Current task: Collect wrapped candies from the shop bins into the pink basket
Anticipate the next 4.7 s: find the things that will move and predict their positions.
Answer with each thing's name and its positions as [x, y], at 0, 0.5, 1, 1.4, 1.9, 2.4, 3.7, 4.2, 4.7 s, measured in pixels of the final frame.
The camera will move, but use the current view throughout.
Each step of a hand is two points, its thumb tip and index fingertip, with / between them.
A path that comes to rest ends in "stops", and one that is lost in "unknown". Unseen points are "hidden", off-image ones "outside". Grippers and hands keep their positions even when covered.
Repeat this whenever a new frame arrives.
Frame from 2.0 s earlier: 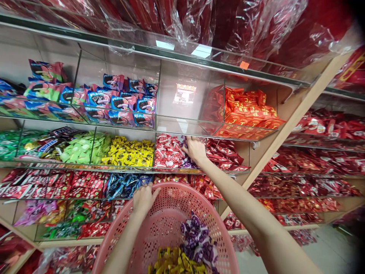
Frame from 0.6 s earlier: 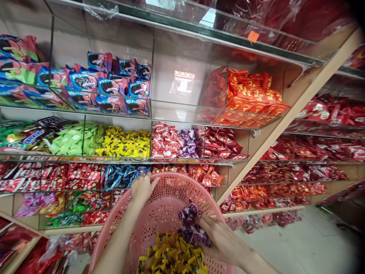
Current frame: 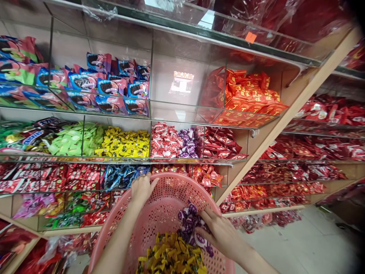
handful of purple wrapped candies: hidden hidden hidden hidden hidden [187, 145] [199, 213] [199, 214] hidden
right hand: [199, 228]/[200, 223] [198, 222]/[198, 222] [196, 207]/[194, 208] [184, 215]/[189, 214] [184, 192]/[186, 189] [191, 151]/[186, 143] [205, 222]/[198, 210] [205, 225]/[199, 211] [185, 144]/[184, 141]

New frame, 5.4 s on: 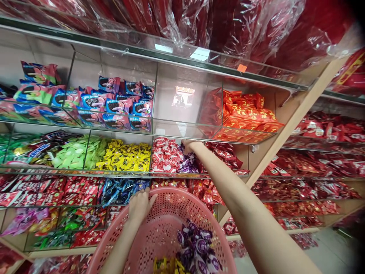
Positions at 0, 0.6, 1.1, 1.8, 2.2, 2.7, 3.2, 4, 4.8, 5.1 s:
pink perforated plastic basket: [163, 241] [162, 242] [161, 245] [161, 246] [161, 248] [160, 251] stops
handful of purple wrapped candies: hidden hidden hidden [186, 156] [185, 159] [186, 158] [187, 158] [193, 209] [211, 227] [187, 216]
right hand: [187, 155]/[183, 146] [185, 159]/[181, 145] [187, 158]/[182, 146] [193, 165]/[186, 154] [188, 160]/[188, 162] [190, 160]/[190, 161] [192, 163]/[190, 163] [196, 216]/[194, 209] [211, 238]/[206, 228] [185, 225]/[182, 214]

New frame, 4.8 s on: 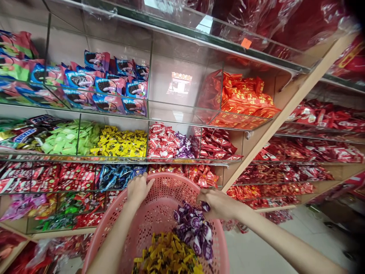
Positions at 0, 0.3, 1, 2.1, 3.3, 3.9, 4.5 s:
pink perforated plastic basket: [157, 231] [158, 229] [158, 228] [157, 230] [158, 231] [142, 228] [143, 221]
handful of purple wrapped candies: [205, 205] [183, 197] [178, 211] hidden hidden hidden hidden
right hand: [204, 214]/[200, 207] [181, 205]/[178, 196] [176, 219]/[176, 205] [167, 224]/[171, 207] [203, 203]/[197, 200] [196, 216]/[190, 211] [198, 188]/[200, 176]

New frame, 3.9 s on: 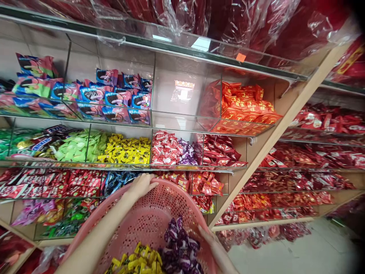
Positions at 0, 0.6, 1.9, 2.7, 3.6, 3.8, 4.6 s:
pink perforated plastic basket: [146, 237] [147, 229] [147, 232] hidden [145, 239] stops
handful of red-and-white wrapped candies: hidden hidden [168, 147] [179, 145] [165, 204] [165, 205] [161, 217]
right hand: [201, 226]/[195, 221] [202, 196]/[204, 184] [162, 152]/[166, 144] [175, 140]/[178, 140] [162, 196]/[162, 200] [160, 204]/[162, 202] [158, 226]/[160, 211]

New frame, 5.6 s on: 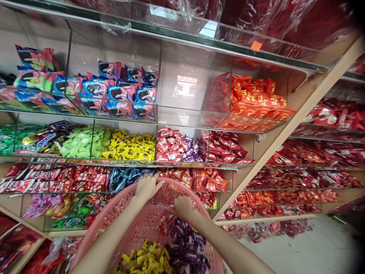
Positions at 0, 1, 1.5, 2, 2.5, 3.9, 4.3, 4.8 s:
pink perforated plastic basket: [150, 234] [151, 230] [152, 226] [151, 227] [152, 227] [151, 228] stops
handful of red-and-white wrapped candies: hidden hidden [163, 134] [163, 134] [163, 134] [167, 131] [171, 139] [173, 200]
right hand: [167, 209]/[177, 206] [169, 148]/[175, 128] [158, 141]/[163, 132] [159, 142]/[159, 130] [158, 142]/[159, 130] [162, 133]/[165, 140] [167, 144]/[165, 133] [170, 207]/[164, 193]

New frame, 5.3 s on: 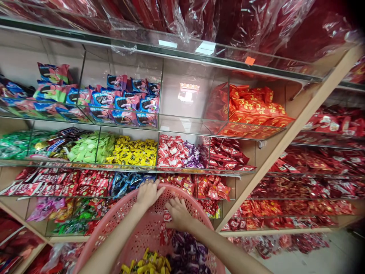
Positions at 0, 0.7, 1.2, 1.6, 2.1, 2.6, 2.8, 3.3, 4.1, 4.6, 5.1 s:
handful of red-and-white wrapped candies: hidden hidden hidden hidden hidden hidden hidden hidden [171, 145] [173, 143] [184, 151]
right hand: [166, 227]/[167, 211] [167, 223]/[166, 211] [171, 220]/[171, 211] [172, 228]/[172, 220] [169, 196]/[167, 191] [174, 149]/[184, 138] [168, 148]/[178, 137] [165, 149]/[175, 137] [166, 149]/[170, 140] [169, 145]/[171, 139] [180, 153]/[179, 148]

